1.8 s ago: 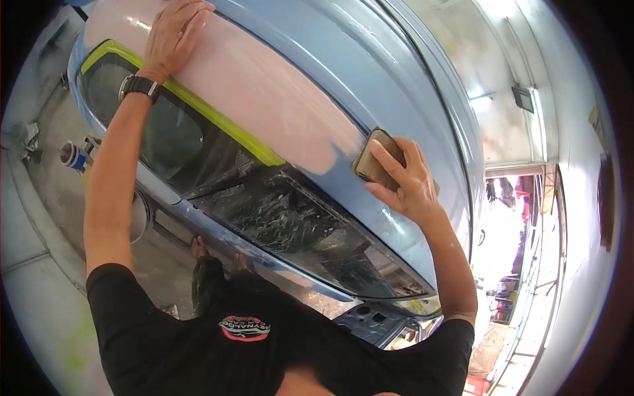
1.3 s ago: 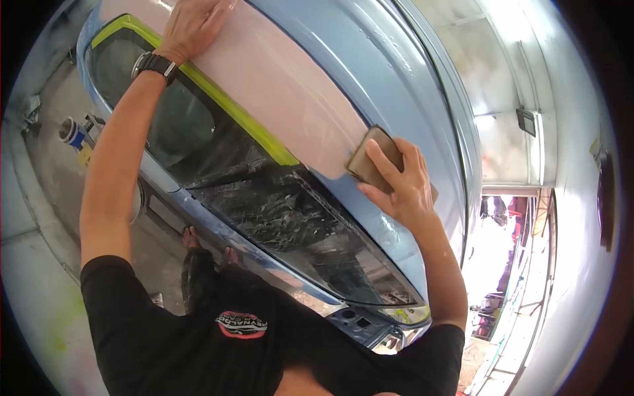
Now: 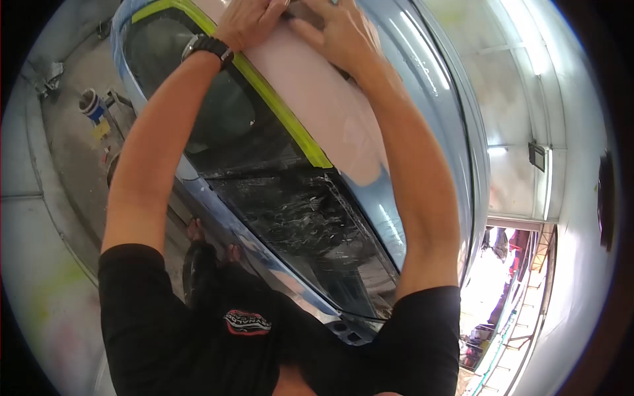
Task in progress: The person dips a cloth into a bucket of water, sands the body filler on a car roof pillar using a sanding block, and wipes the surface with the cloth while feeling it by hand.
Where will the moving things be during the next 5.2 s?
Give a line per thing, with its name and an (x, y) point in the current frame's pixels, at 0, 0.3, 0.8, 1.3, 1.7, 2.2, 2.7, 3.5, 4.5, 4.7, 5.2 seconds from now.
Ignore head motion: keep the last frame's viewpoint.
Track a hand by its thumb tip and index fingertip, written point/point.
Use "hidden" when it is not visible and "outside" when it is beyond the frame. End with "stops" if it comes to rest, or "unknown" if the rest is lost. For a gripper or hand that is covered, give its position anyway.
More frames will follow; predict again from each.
brown sanding block: (325, 35) (392, 153) (406, 165) (409, 164) (381, 93) (388, 108) (371, 76) (399, 174) (399, 179) (349, 61) (366, 94)
right hand: (299, 26)/outside (367, 164)/(376, 121) (380, 172)/(391, 130) (382, 168)/(393, 127) (349, 97)/(356, 57) (360, 108)/(365, 67) (333, 81)/(344, 44) (369, 178)/(383, 140) (366, 176)/(376, 136) (312, 59)/(319, 23) (335, 94)/(338, 52)

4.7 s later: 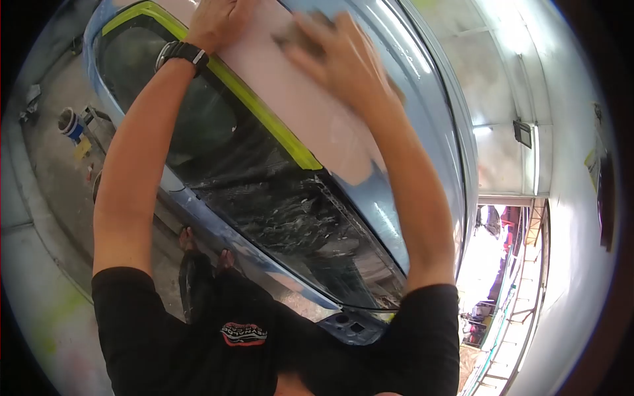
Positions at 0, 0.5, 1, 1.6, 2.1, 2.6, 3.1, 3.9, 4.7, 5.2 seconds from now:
brown sanding block: (332, 56) (352, 90) (382, 133) (338, 65) (364, 102) (372, 132) (355, 102) (325, 40) (394, 152) (398, 163)
right hand: (292, 57)/(298, 17) (319, 91)/(320, 47) (353, 143)/(356, 101) (304, 72)/(303, 32) (335, 111)/(335, 69) (344, 142)/(341, 98) (324, 119)/(323, 71) (286, 39)/(286, 2) (366, 164)/(371, 120) (365, 171)/(372, 128)

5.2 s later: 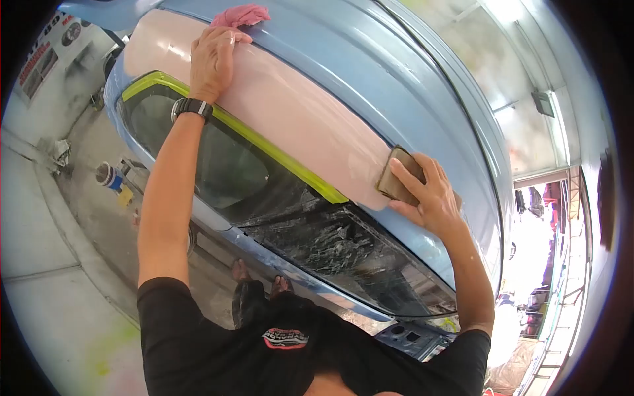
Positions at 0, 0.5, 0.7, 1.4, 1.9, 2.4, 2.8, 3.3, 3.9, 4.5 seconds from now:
brown sanding block: (414, 183) (402, 170) (371, 129) (292, 64) (474, 252) stops
left hand: (225, 35)/(244, 39) (226, 37)/(243, 38) (226, 34)/(242, 37) (222, 37)/(237, 38) (264, 51)/(260, 28) (415, 208)/(426, 169) (392, 146)/(355, 103) (287, 44)/(225, 36) (416, 165)/(374, 134) (447, 243)/(434, 209)
right hand: (386, 196)/(384, 157) (381, 191)/(378, 150) (343, 143)/(338, 103) (258, 79)/(254, 45) (466, 234)/(482, 216) (472, 233)/(487, 219) stops

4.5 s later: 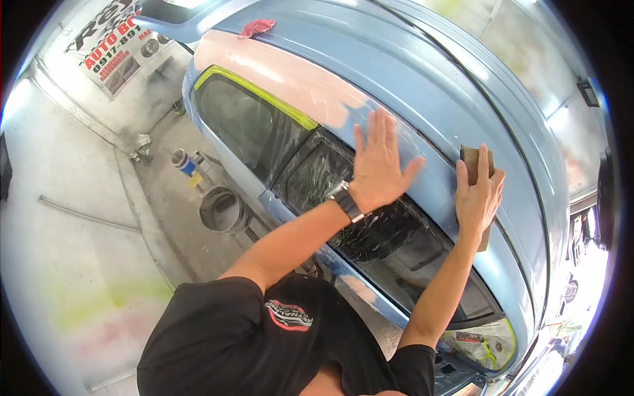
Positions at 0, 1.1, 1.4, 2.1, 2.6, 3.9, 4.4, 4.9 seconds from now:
brown sanding block: (477, 191) (473, 172) (477, 177) (471, 173) (426, 117) hidden (452, 121) (416, 134)
pink cloth: (257, 28) (257, 28) (257, 28) (257, 28) (199, 40) hidden (197, 159) (242, 44)
left hand: (419, 161)/(384, 116) (259, 33)/(229, 35) (301, 52)/(266, 45) (296, 40)/(282, 22) (196, 42)/(201, 45) (245, 224)/(245, 226) (184, 155)/(197, 148) (247, 54)/(248, 40)
right hand: (463, 164)/(483, 146) (466, 165)/(479, 142) (465, 163)/(482, 143) (455, 166)/(485, 141) (421, 121)/(429, 98) (317, 134)/(323, 124) (438, 120)/(458, 116) (399, 114)/(434, 109)

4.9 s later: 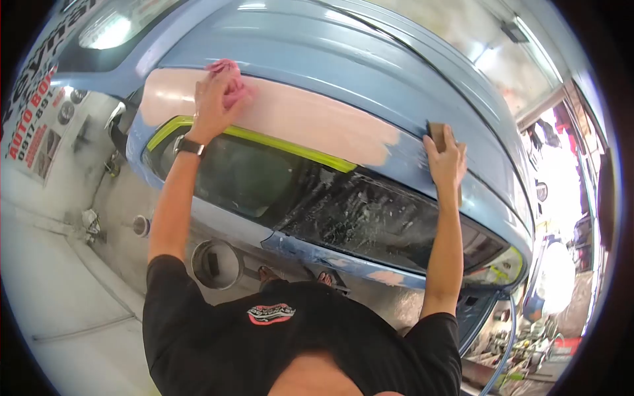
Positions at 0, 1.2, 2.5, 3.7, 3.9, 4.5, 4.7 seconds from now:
brown sanding block: (442, 153) (419, 140) (342, 101) (387, 121) (318, 93) (354, 112) (379, 122)
pink cloth: (230, 84) (316, 71) (235, 75) stops
left hand: (244, 96)/(239, 77) (322, 72)/(318, 61) (246, 81)/(237, 79) (242, 71)/(233, 65) stops
right hand: (426, 139)/(448, 128) (405, 154)/(404, 124) (325, 105)/(331, 82) (363, 117)/(374, 97) (291, 87)/(306, 65) (328, 112)/(342, 86) (351, 116)/(363, 94)

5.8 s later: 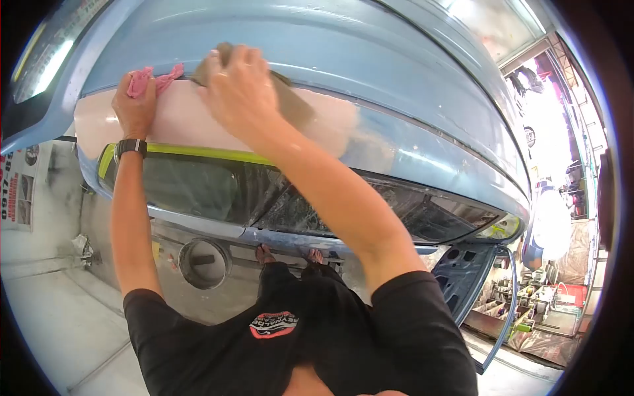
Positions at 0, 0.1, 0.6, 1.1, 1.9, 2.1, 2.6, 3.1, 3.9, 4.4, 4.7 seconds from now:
brown sanding block: (250, 86) (264, 90) (264, 92) (241, 90) (342, 97) (256, 79) (280, 79) (273, 79) (352, 102) (329, 100) (342, 109)
right hand: (211, 88)/(222, 52) (221, 99)/(231, 60) (217, 99)/(226, 64) (201, 98)/(209, 61) (298, 90)/(312, 61) (221, 82)/(237, 50) (243, 80)/(263, 49) (229, 85)/(241, 55) (311, 97)/(324, 68) (285, 96)/(296, 64) (306, 106)/(307, 74)

